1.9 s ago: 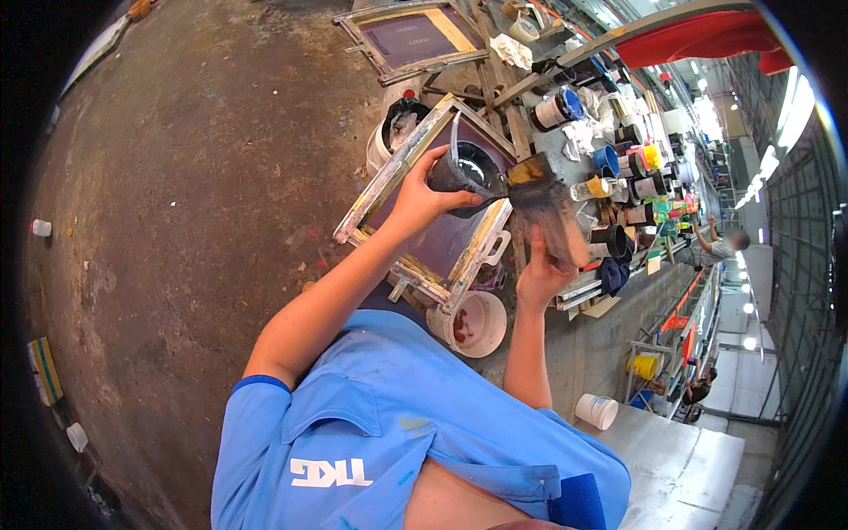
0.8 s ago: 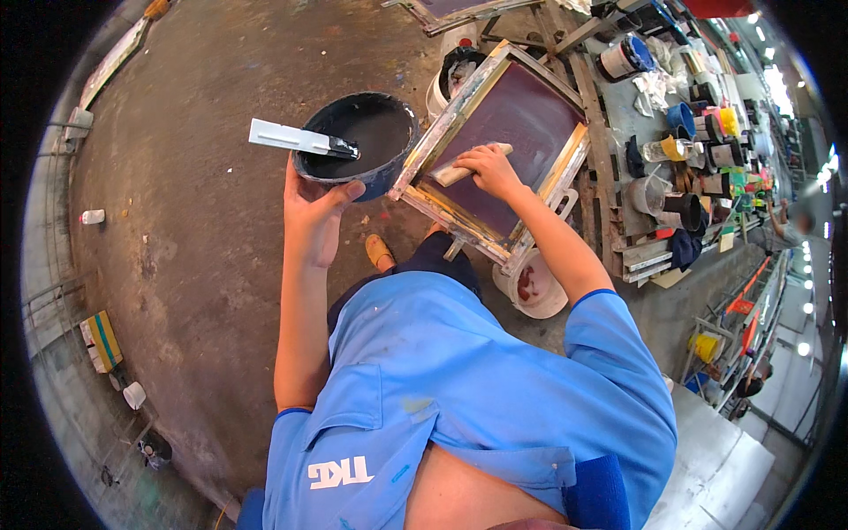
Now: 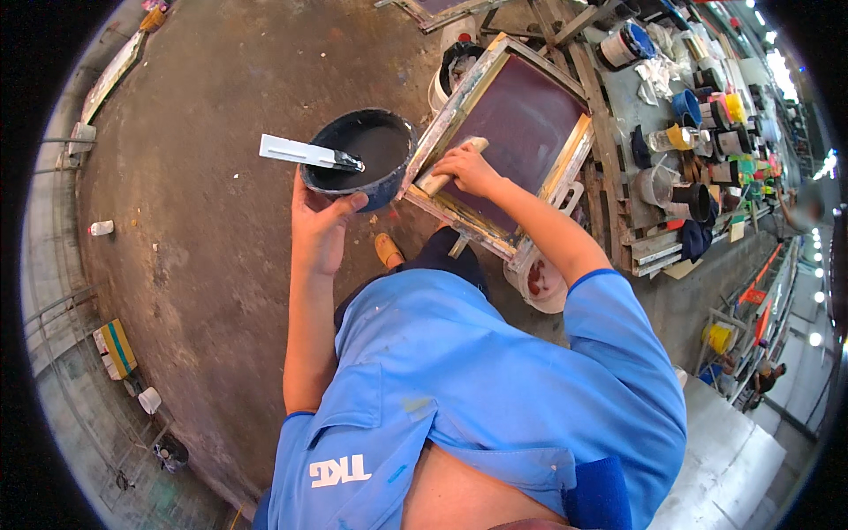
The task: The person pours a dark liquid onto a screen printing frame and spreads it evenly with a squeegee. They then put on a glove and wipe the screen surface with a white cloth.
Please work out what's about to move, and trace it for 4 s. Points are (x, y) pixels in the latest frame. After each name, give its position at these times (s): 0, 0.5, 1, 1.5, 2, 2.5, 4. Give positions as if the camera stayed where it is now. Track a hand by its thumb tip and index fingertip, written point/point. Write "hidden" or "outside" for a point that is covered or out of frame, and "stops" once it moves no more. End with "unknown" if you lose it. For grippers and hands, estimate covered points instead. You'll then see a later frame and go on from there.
dark ink bowl with white spatula: (360, 159) (356, 164) (373, 164) (347, 188) (449, 181) (507, 138) (346, 150)
wooden squeegee: (452, 166) (511, 204) (542, 221) (509, 207) (559, 154) (567, 183) (470, 150)
left hand: (360, 200)/(327, 152) (354, 210)/(320, 163) (370, 213)/(332, 162) (350, 234)/(313, 185) (445, 215)/(431, 163) (525, 168)/(508, 116) (354, 186)/(318, 154)
right hand: (456, 176)/(436, 173) (530, 217)/(504, 215) (544, 234)/(531, 231) (508, 206)/(505, 206) (584, 164)/(570, 142) (576, 221)/(582, 190) (475, 168)/(470, 147)

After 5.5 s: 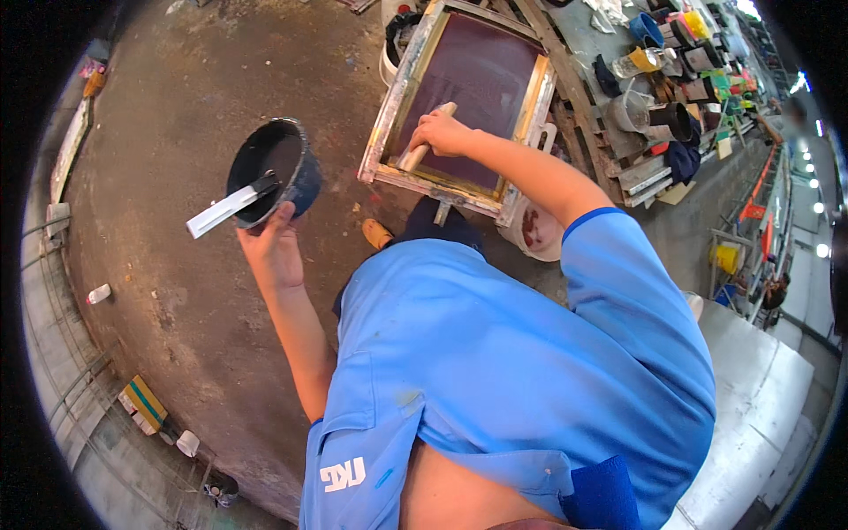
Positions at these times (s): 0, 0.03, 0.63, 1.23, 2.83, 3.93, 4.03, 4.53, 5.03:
dark ink bowl with white spatula: (273, 174) (277, 177) (289, 169) (332, 185) (296, 162) (302, 152) (303, 147) (334, 159) (424, 152)
wooden squeegee: (427, 138) (438, 141) (524, 173) (498, 156) (413, 162) (454, 168) (468, 169) (477, 162) (506, 133)
left hand: (286, 206)/(255, 185) (284, 209)/(255, 188) (295, 208)/(259, 184) (342, 223)/(304, 185) (313, 189)/(274, 172) (310, 185)/(272, 164) (312, 183)/(273, 162) (350, 197)/(311, 161) (436, 176)/(416, 136)
right hand: (434, 151)/(415, 152) (445, 153)/(425, 155) (531, 185)/(516, 188) (497, 144)/(487, 144) (403, 167)/(412, 154) (445, 168)/(457, 160) (458, 167)/(464, 159) (471, 153)/(474, 145) (517, 160)/(531, 131)

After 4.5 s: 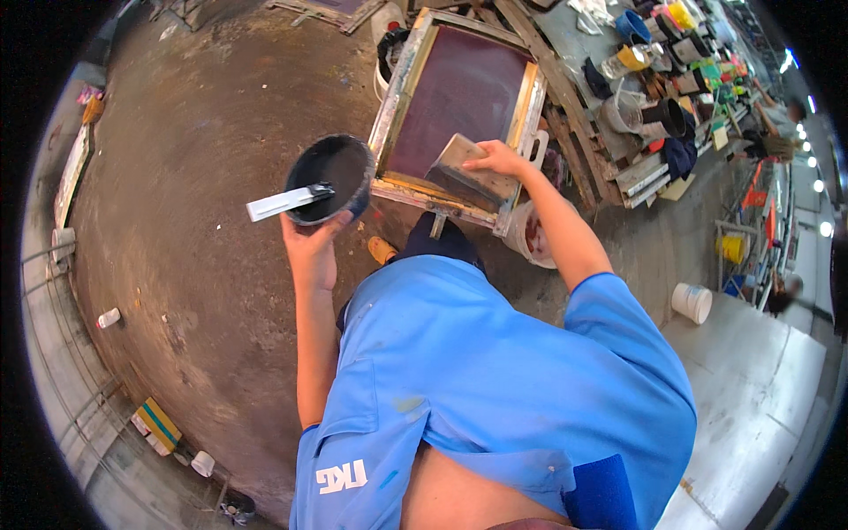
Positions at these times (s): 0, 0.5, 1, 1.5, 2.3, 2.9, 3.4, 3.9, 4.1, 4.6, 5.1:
dark ink bowl with white spatula: (330, 182) (414, 169) (463, 115) (524, 144) (567, 38) (577, 33) stops
wooden squeegee: (470, 174) (487, 146) (573, 192) (646, 194) (650, 186) stops
left hand: (348, 217)/(308, 185) (430, 191)/(408, 153) (470, 158)/(437, 112) (507, 173)/(478, 132) (558, 51)/(539, 34) (504, 75)/(487, 43) (386, 99)/(346, 78) (443, 27)/(408, 0) outside outside unknown
right hand: (464, 165)/(466, 157) (506, 169)/(517, 139) (577, 214)/(585, 197) (652, 198)/(649, 195) (655, 231)/(645, 229) (708, 194)/(710, 190) unknown

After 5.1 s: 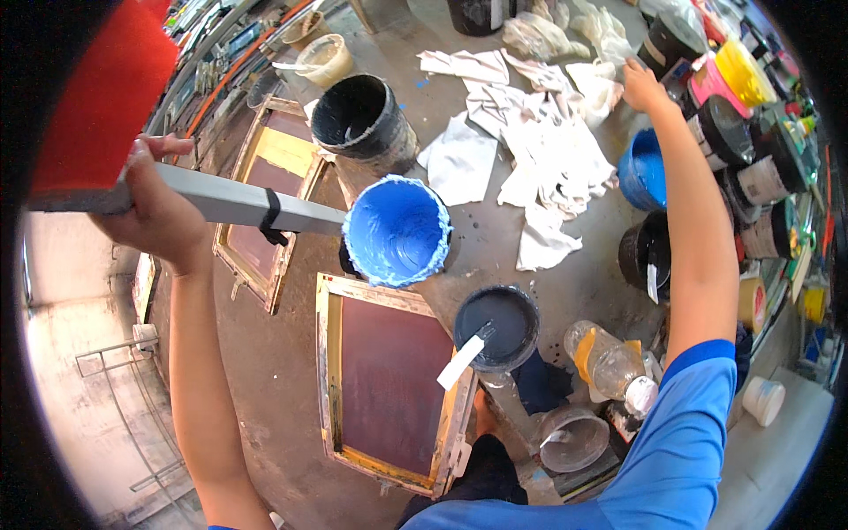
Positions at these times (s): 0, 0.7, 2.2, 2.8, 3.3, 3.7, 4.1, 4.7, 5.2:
translucent plastic glove: (603, 46) (665, 128) outside outside outside (292, 522) (272, 495) (330, 506) (308, 509)
left hand: (142, 151)/(113, 150) (202, 132)/(158, 141) outside outside outside outside outside/(300, 528) (251, 454)/(252, 447) (264, 457)/(274, 448)
right hand: (616, 86)/(613, 69) (692, 51)/(687, 48) outside/(337, 529) outside (333, 524)/(315, 506) (294, 471)/(272, 472) (286, 455)/(261, 450) (373, 476)/(365, 488) (359, 488)/(359, 480)

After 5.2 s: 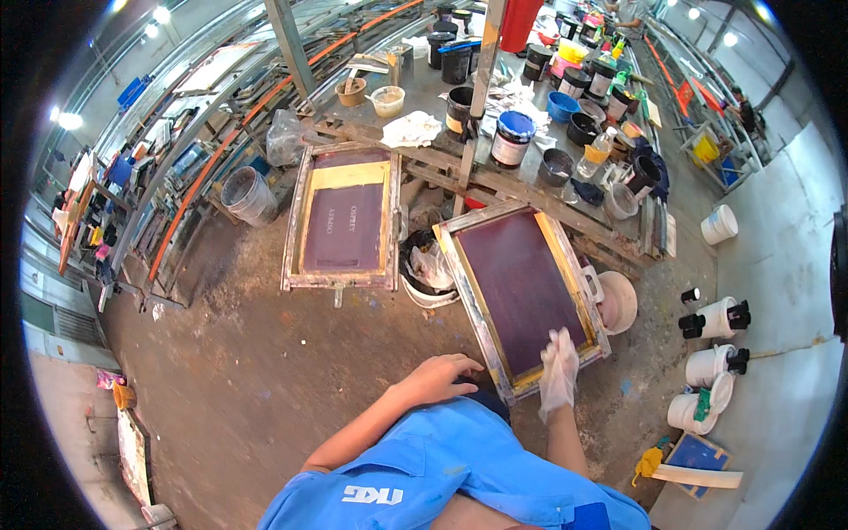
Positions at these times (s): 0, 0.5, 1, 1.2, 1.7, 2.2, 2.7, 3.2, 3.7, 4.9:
translucent plastic glove: (558, 372) (496, 236) (528, 245) (557, 174) (500, 95) (499, 104) (490, 107) (502, 96) (486, 112) (498, 97)
white cloth: (412, 130) (412, 130) (421, 123) (451, 64) (472, 96) (471, 103) (470, 107) (468, 103) (464, 109) (467, 102)
left hand: (472, 389)/(476, 368) (424, 243)/(424, 236) (425, 126)/(419, 122) (441, 83)/(438, 79) (515, 107)/(498, 77) (519, 117)/(506, 94) stops
right hand: (564, 332)/(556, 335) (472, 209)/(472, 197) (511, 217)/(515, 217) (540, 148)/(540, 146) (487, 99)/(482, 96) (473, 112)/(472, 111) (467, 115)/(469, 114) (477, 107)/(482, 103) (469, 112)/(468, 112) (469, 103)/(468, 105)

